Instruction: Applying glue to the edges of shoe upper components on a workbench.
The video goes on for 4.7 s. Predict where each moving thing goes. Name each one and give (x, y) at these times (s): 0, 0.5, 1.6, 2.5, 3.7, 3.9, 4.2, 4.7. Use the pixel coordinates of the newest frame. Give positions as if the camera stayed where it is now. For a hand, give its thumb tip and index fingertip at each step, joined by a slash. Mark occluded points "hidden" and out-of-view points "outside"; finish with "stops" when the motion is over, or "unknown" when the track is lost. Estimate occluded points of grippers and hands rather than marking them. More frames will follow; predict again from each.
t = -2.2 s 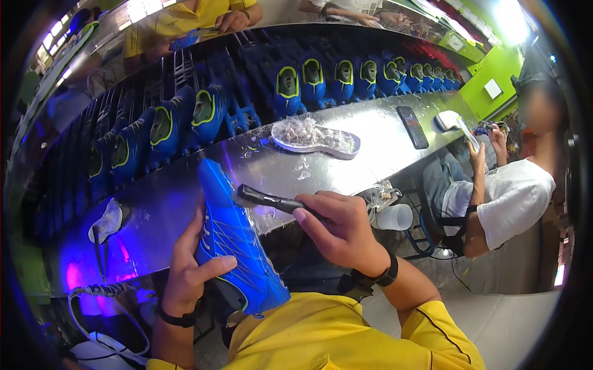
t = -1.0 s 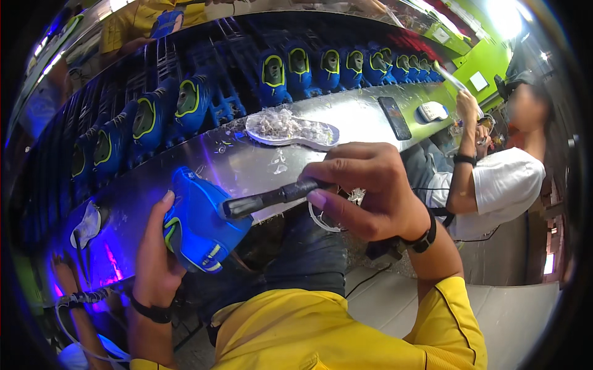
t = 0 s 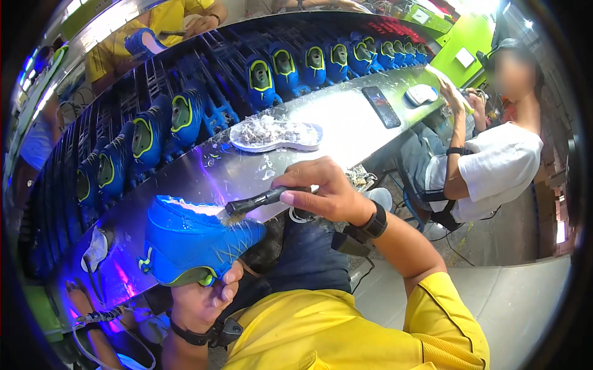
black glue brush: (259, 200) (272, 188) (302, 176) (226, 215) (203, 260) (206, 271) (209, 285) (221, 255)
blue shoe upper with lime trim: (196, 240) (224, 205) (223, 96) stops
blue shoe upper with lime trim: (148, 137) (148, 137) (147, 150) (173, 249) (176, 268) (175, 268) (172, 264) (183, 235)
left hand: (186, 240)/(225, 251) (194, 195)/(216, 176) (154, 132)/(146, 114) (194, 261)/(157, 237) (186, 273)/(162, 272) (186, 273)/(162, 270) (187, 271)/(154, 256) (186, 250)/(156, 217)
right hand: (284, 200)/(276, 188) (292, 190)/(289, 189) (314, 188)/(308, 187) (240, 224)/(247, 229) (216, 262)/(220, 265) (221, 275)/(221, 270) (225, 291)/(220, 281) (243, 267)/(239, 252)

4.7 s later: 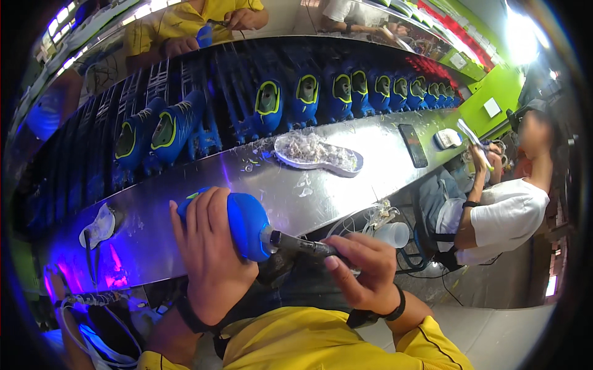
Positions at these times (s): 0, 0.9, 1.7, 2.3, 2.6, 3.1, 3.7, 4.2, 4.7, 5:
black glue brush: (302, 246) (231, 205) (255, 210) (279, 244) (292, 278) (320, 259) (334, 221) (345, 207) (326, 214) (322, 216)
blue shoe upper with lime trim: (236, 222) (171, 160) (212, 262) (233, 282) (221, 272) (235, 260) (257, 262) (242, 263) (259, 266) (259, 271)
left hand: (244, 238)/(227, 190) (197, 210)/(182, 160) (206, 258)/(190, 205) (219, 290)/(201, 219) (195, 276)/(183, 205) (185, 231)/(193, 211) (210, 267)/(200, 235) (187, 261)/(237, 264) (215, 275)/(267, 271) (218, 273)/(268, 273)
right hand: (327, 261)/(327, 244) (247, 216)/(244, 203) (274, 223)/(271, 213) (308, 255)/(303, 243) (324, 282)/(315, 270) (361, 264)/(355, 247) (380, 217)/(373, 196) (387, 207)/(372, 181) (359, 216)/(343, 196) (350, 219)/(340, 206)

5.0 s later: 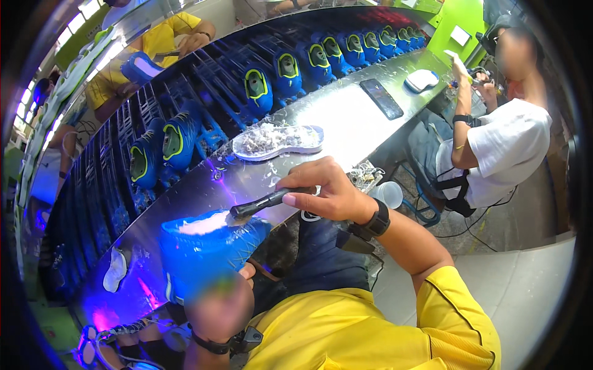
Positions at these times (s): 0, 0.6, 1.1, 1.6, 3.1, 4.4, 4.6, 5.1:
black glue brush: (262, 203) (263, 198) (304, 183) (311, 180) (309, 204) (227, 239) (215, 238) (231, 278)
blue shoe upper with lime trim: (208, 254) (208, 215) (214, 108) (217, 113) stops
blue shoe upper with lime trim: (145, 161) (145, 161) (145, 161) (145, 172) (252, 275) (201, 288) (204, 291) (204, 294)
left hand: (200, 260)/(241, 253) (178, 221)/(195, 196) (221, 113)/(213, 94) (152, 160)/(143, 141) (253, 305)/(231, 268) (215, 296)/(184, 284) (223, 300)/(190, 296) (218, 299)/(187, 297)
right hand: (287, 201)/(280, 190) (285, 205)/(283, 197) (316, 192)/(312, 190) (325, 193)/(320, 194) (328, 220)/(319, 218) (241, 244)/(248, 246) (226, 243)/(234, 243) (240, 283)/(242, 281)

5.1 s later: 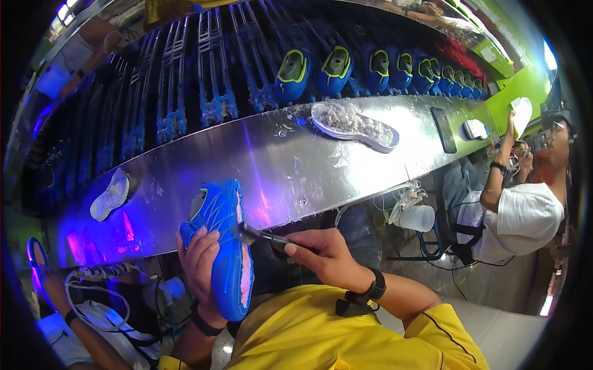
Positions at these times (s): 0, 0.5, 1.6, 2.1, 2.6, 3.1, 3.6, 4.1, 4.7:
black glue brush: (273, 240) (278, 251) (310, 184) (267, 174) (283, 195) (300, 197) (314, 220) (337, 258) (365, 210)
blue shoe upper with lime trim: (223, 248) (225, 249) (244, 176) (210, 153) (197, 154) (250, 238) (259, 248) (235, 228) (258, 232)
left hand: (244, 259)/(215, 245) (246, 257)/(220, 244) (252, 201)/(239, 146) (231, 196)/(219, 151) (211, 191)/(175, 131) (249, 258)/(215, 183) (251, 270)/(222, 190) (217, 234)/(202, 171) (221, 199)/(236, 194)
right hand: (285, 248)/(283, 247) (297, 259)/(295, 252) (344, 202)/(340, 180) (287, 186)/(280, 170) (293, 205)/(290, 194) (325, 214)/(321, 201) (344, 234)/(340, 219) (372, 260)/(363, 248) (411, 211)/(402, 187)

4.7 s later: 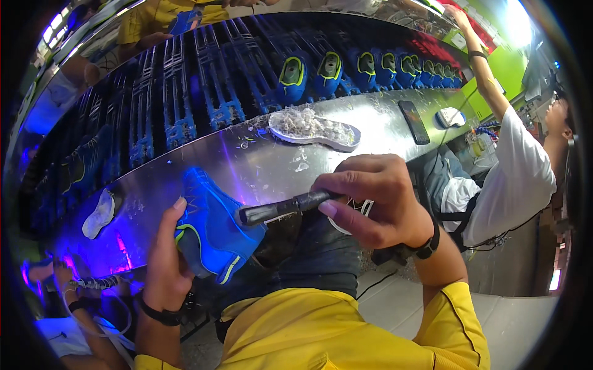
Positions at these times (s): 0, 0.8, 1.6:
black glue brush: (285, 207) (287, 187) (287, 185)
left hand: (182, 201)/(200, 197) (203, 234)/(201, 211) (202, 239)/(241, 250)
right hand: (334, 209)/(322, 187) (337, 187)/(332, 170) (324, 187)/(314, 165)

